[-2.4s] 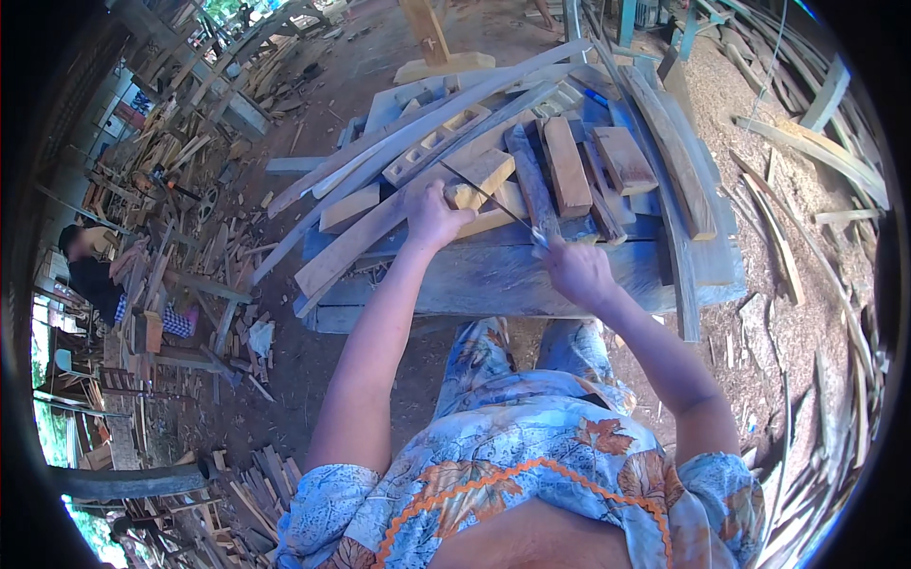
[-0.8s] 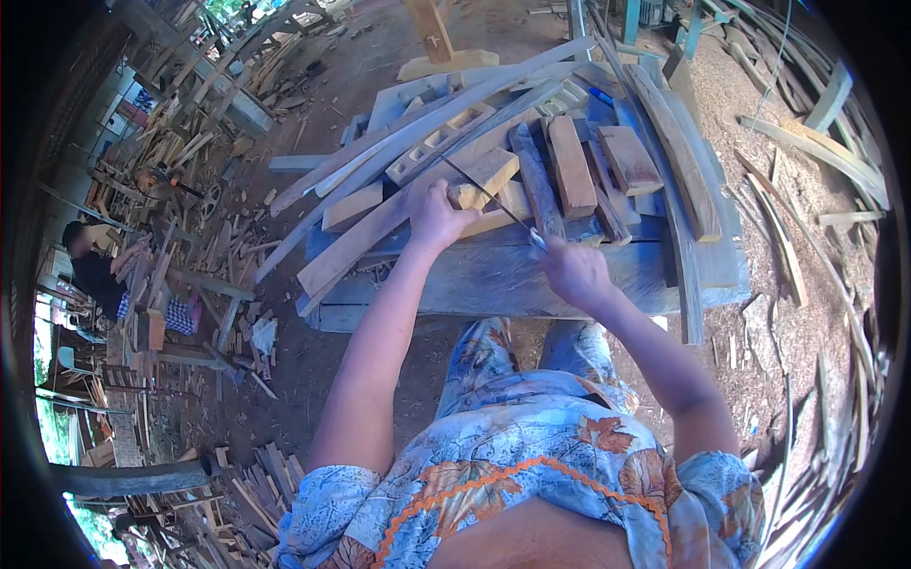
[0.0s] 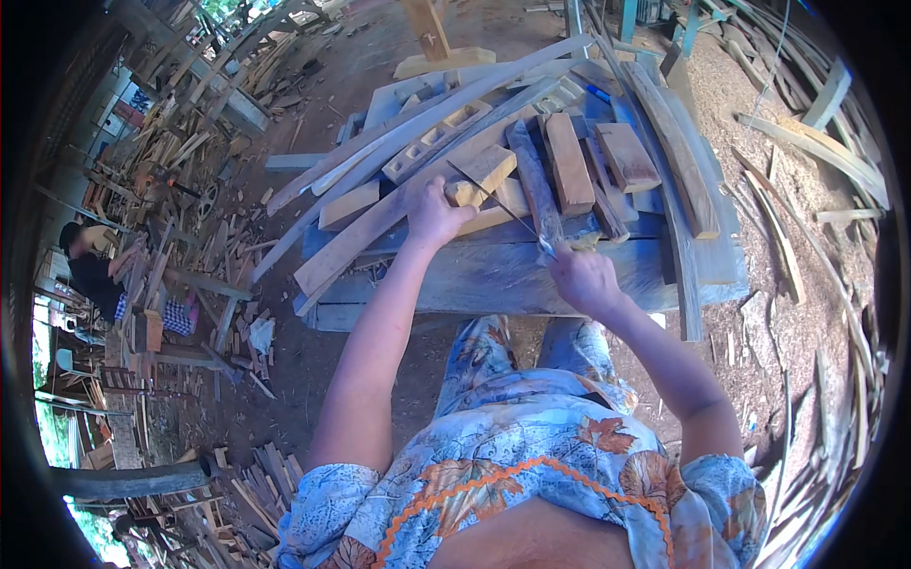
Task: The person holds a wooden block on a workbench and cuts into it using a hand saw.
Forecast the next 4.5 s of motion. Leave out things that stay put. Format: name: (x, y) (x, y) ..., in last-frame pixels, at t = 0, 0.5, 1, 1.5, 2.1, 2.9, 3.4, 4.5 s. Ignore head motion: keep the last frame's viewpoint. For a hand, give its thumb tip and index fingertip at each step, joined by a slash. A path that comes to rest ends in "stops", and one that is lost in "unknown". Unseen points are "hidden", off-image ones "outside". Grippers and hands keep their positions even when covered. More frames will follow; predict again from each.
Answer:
hand saw with thin dark blade: (507, 211) (512, 213) (484, 189) (477, 176) (471, 175) (493, 196) (473, 177) (472, 177)
right hand: (553, 260)/(559, 258) (551, 266)/(558, 260) (529, 240)/(534, 234) (516, 225)/(523, 221) (511, 220)/(518, 214) (539, 251)/(546, 247) (515, 225)/(521, 223) (517, 226)/(522, 223)

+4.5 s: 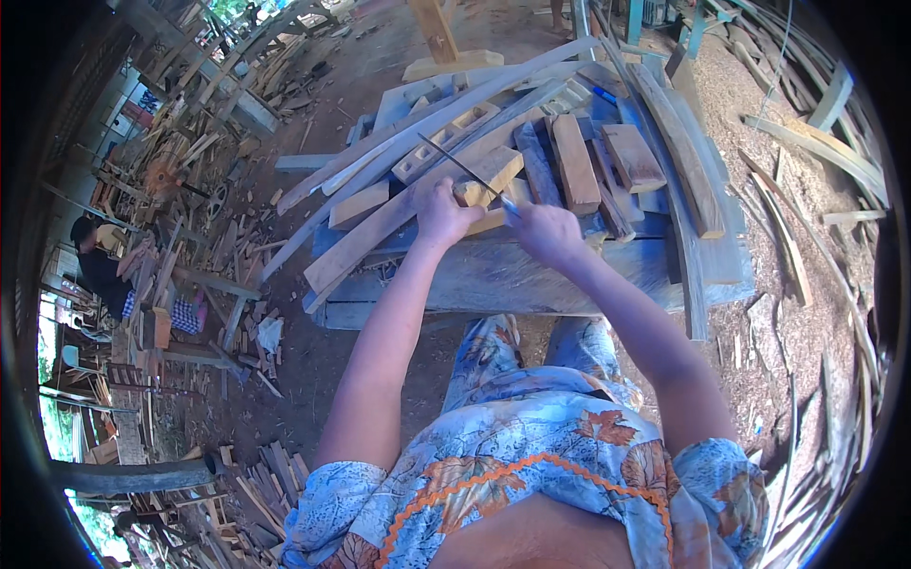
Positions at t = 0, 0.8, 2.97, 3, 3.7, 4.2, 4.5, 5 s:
hand saw with thin dark blade: (475, 178) (482, 186) (498, 197) (493, 189) (476, 177) (479, 177) (498, 196) (469, 171)
right hand: (521, 226)/(525, 223) (522, 234)/(532, 233) (540, 241)/(548, 237) (534, 234)/(542, 231) (519, 224)/(527, 220) (517, 220)/(528, 221) (534, 247)/(545, 245) (507, 216)/(516, 220)

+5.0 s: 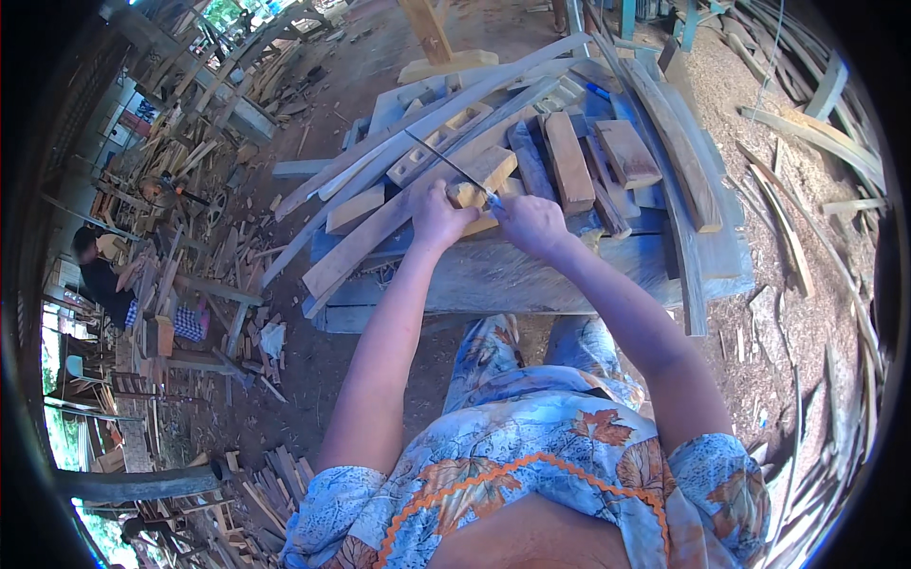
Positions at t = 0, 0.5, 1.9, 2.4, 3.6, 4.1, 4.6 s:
hand saw with thin dark blade: (461, 172) (470, 180) (462, 171) (479, 185) (502, 206) (478, 185) (465, 170)
right hand: (500, 216)/(511, 220) (512, 223)/(522, 223) (500, 214)/(512, 216) (518, 227)/(531, 229) (537, 254)/(550, 253) (519, 234)/(529, 237) (501, 217)/(513, 218)

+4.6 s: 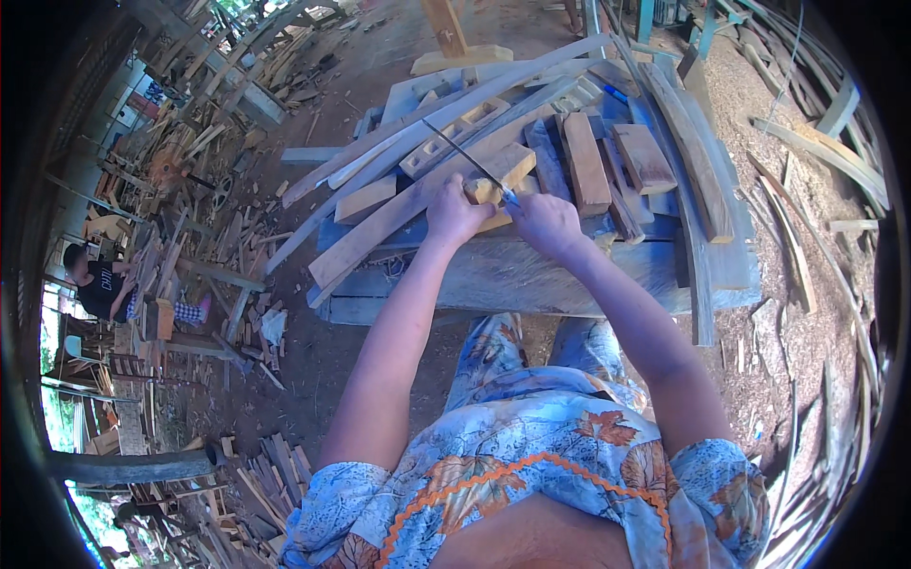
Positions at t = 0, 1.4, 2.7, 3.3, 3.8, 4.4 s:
hand saw with thin dark blade: (478, 166) (499, 193) (526, 213) (524, 212) (491, 185) (490, 184)
right hand: (512, 216)/(524, 217) (536, 244)/(546, 243) (556, 258)/(568, 257) (557, 260)/(568, 260) (533, 238)/(544, 236) (532, 234)/(542, 235)

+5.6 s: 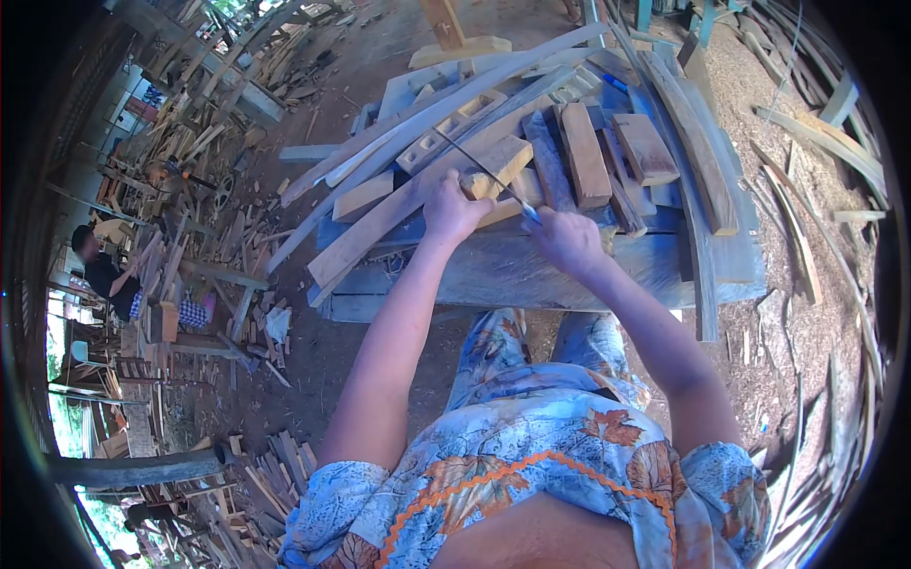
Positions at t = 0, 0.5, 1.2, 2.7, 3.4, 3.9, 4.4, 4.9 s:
hand saw with thin dark blade: (492, 176) (480, 161) (490, 176) (515, 191) (489, 170) (518, 194) (519, 196) (510, 189)
right hand: (533, 229)/(543, 225) (520, 213)/(531, 212) (536, 228)/(542, 225) (554, 241)/(566, 238) (532, 217)/(542, 217) (559, 243)/(571, 240) (561, 248)/(570, 245) (552, 241)/(561, 241)

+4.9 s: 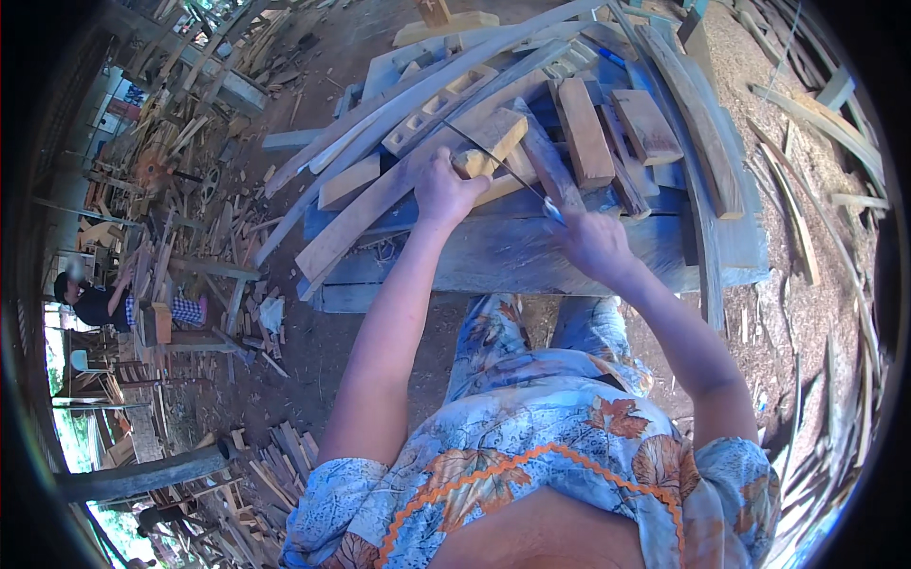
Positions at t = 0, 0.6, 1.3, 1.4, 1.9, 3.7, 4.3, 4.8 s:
hand saw with thin dark blade: (508, 169) (516, 176) (532, 187) (518, 174) (524, 182) (508, 171) (516, 176) (490, 150)
right hand: (554, 224)/(563, 224) (560, 228)/(571, 229) (573, 236)/(582, 233) (564, 222)/(574, 221) (565, 235)/(574, 232) (550, 220)/(558, 219) (560, 228)/(572, 229) (535, 203)/(545, 203)

